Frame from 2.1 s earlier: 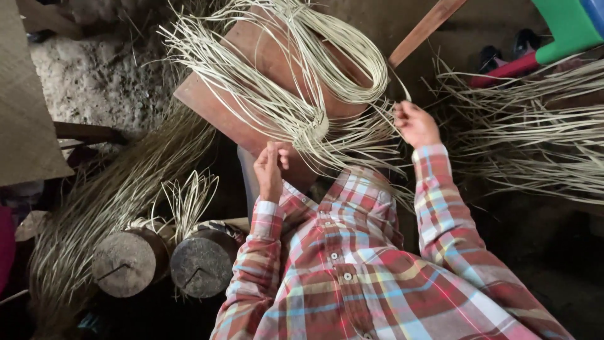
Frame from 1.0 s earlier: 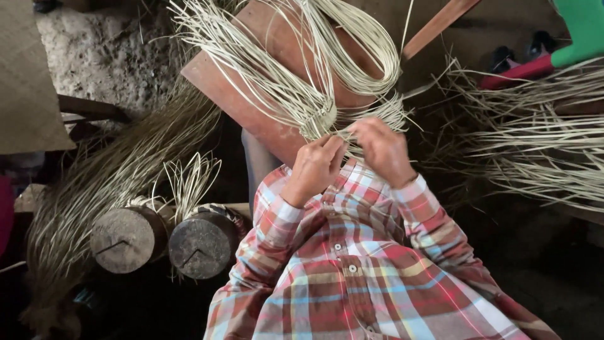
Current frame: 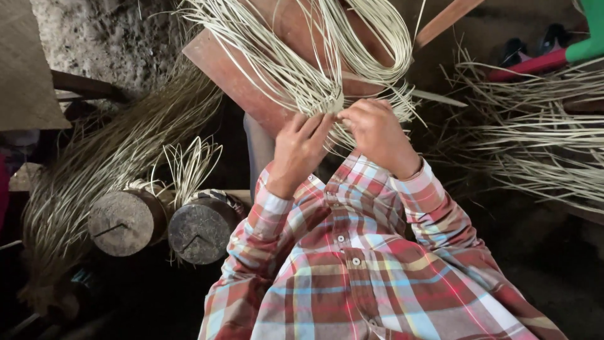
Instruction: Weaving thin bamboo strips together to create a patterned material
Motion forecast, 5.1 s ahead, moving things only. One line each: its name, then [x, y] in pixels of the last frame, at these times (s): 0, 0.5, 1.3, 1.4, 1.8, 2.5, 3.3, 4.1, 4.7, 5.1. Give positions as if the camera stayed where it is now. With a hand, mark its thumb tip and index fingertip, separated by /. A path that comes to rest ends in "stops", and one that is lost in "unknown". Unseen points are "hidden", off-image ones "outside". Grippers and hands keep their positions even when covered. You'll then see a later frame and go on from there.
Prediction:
single thin bamboo strip: [349, 111] [358, 105] [323, 114] [322, 114] [362, 94] [346, 113] [377, 90] [358, 96] [367, 94] [360, 97]
left hand: [331, 128]/[331, 120] [320, 127]/[324, 126] [319, 123]/[326, 118] [316, 125]/[324, 123] [267, 127]/[270, 128] [328, 133]/[333, 138] [292, 140]/[285, 122] [328, 135]/[333, 136] [330, 132]/[334, 131] [331, 132]/[334, 129]
right hand: [341, 121]/[338, 121] [375, 100]/[367, 103] [328, 123]/[324, 120] [331, 119]/[327, 116] [427, 72]/[422, 71] [331, 128]/[328, 140] [354, 101]/[351, 105] [337, 117]/[338, 127] [343, 118]/[346, 129] [338, 119]/[340, 135]

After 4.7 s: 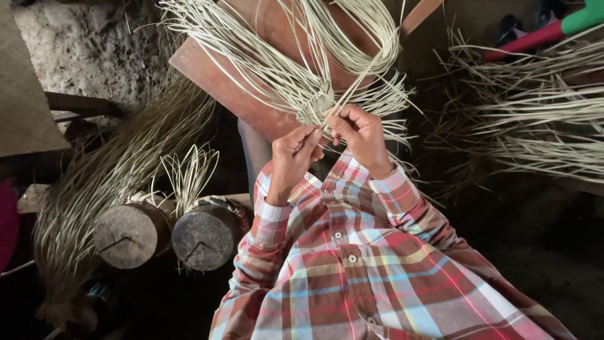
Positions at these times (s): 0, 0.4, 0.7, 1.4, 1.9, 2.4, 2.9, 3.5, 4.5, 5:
single thin bamboo strip: [351, 91] [344, 94] [360, 92] [356, 85] [350, 93] [335, 101] [338, 99] [341, 95] [325, 93] [321, 97]
left hand: [317, 132]/[322, 130] [318, 132]/[322, 129] [320, 137]/[325, 134] [314, 138]/[317, 145] [321, 134]/[318, 148] [324, 135]/[329, 137] [321, 132]/[328, 137] [322, 137]/[318, 139] [313, 130]/[307, 140] [314, 130]/[309, 127]
right hand: [328, 117]/[333, 128] [323, 119]/[327, 134] [359, 86]/[357, 100] [357, 75]/[356, 77] [351, 81]/[350, 85] [327, 93]/[332, 103] [317, 124]/[320, 125] [325, 105]/[329, 106] [326, 121]/[318, 114] [326, 132]/[319, 132]

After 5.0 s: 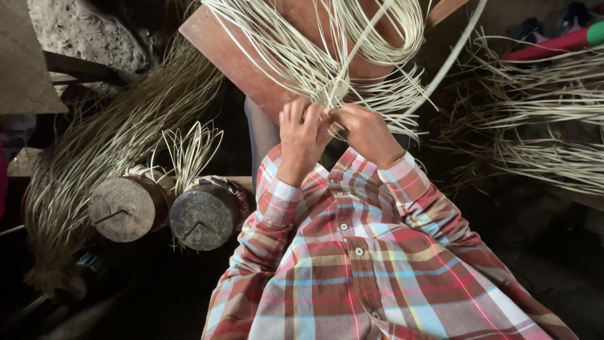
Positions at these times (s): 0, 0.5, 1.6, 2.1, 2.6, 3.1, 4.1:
woven bamboo piece with long loose strands: [331, 93] [332, 92] [330, 95] [328, 93] [321, 92] [327, 91] [319, 93]
single thin bamboo strip: [340, 80] [348, 109] [322, 92] [322, 92] [308, 97] [324, 91] [306, 98]
left hand: [330, 115]/[326, 111] [328, 122]/[319, 119] [310, 102]/[312, 103] [310, 104]/[312, 104] [308, 103]/[309, 101] [307, 105]/[312, 103] [307, 103]/[308, 97]
right hand: [340, 119]/[332, 117] [341, 106]/[338, 108] [336, 76]/[342, 84] [335, 75]/[330, 74] [304, 90]/[301, 88] [345, 81]/[341, 75] [297, 92]/[299, 92]

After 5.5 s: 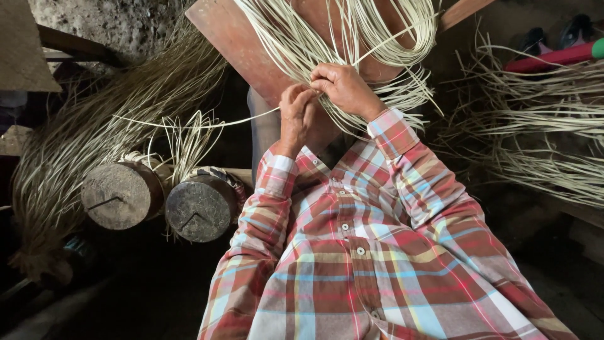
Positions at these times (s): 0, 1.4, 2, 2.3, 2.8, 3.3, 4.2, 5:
single thin bamboo strip: [314, 93] [327, 91] [328, 93] [327, 97] [314, 93] [314, 96] [324, 94] hidden
right hand: [310, 84]/[313, 85] [329, 107]/[331, 101] [324, 109]/[326, 112] [328, 108]/[330, 108] [319, 93]/[318, 85] [318, 96]/[315, 90] [318, 110]/[322, 105] [326, 100]/[328, 99]

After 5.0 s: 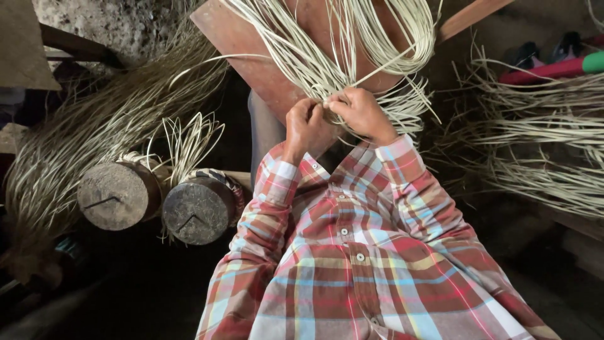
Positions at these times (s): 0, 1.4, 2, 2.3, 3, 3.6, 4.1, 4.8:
right hand: [328, 107]/[329, 105] [321, 104]/[327, 100] [325, 117]/[328, 107] [327, 114]/[335, 104] [326, 113]/[338, 115] [317, 106]/[324, 109] [324, 105]/[329, 96] [339, 112]/[357, 119]

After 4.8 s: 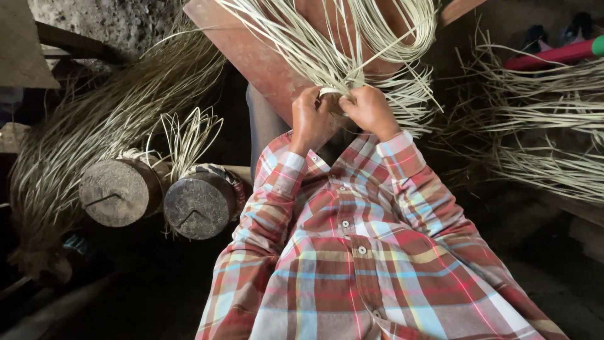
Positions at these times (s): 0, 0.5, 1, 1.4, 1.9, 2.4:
woven bamboo piece with long loose strands: [338, 82] [334, 82] [327, 80] [326, 81] [324, 81] [331, 83]
left hand: [328, 96]/[326, 91] [328, 94]/[325, 98] [325, 97]/[319, 103] [321, 98]/[315, 106] [319, 98]/[313, 106] [323, 94]/[323, 89]
right hand: [338, 102]/[357, 109] [334, 100]/[346, 105] [326, 86]/[339, 88] [327, 86]/[335, 87] [332, 85]/[332, 87] [329, 102]/[336, 92]

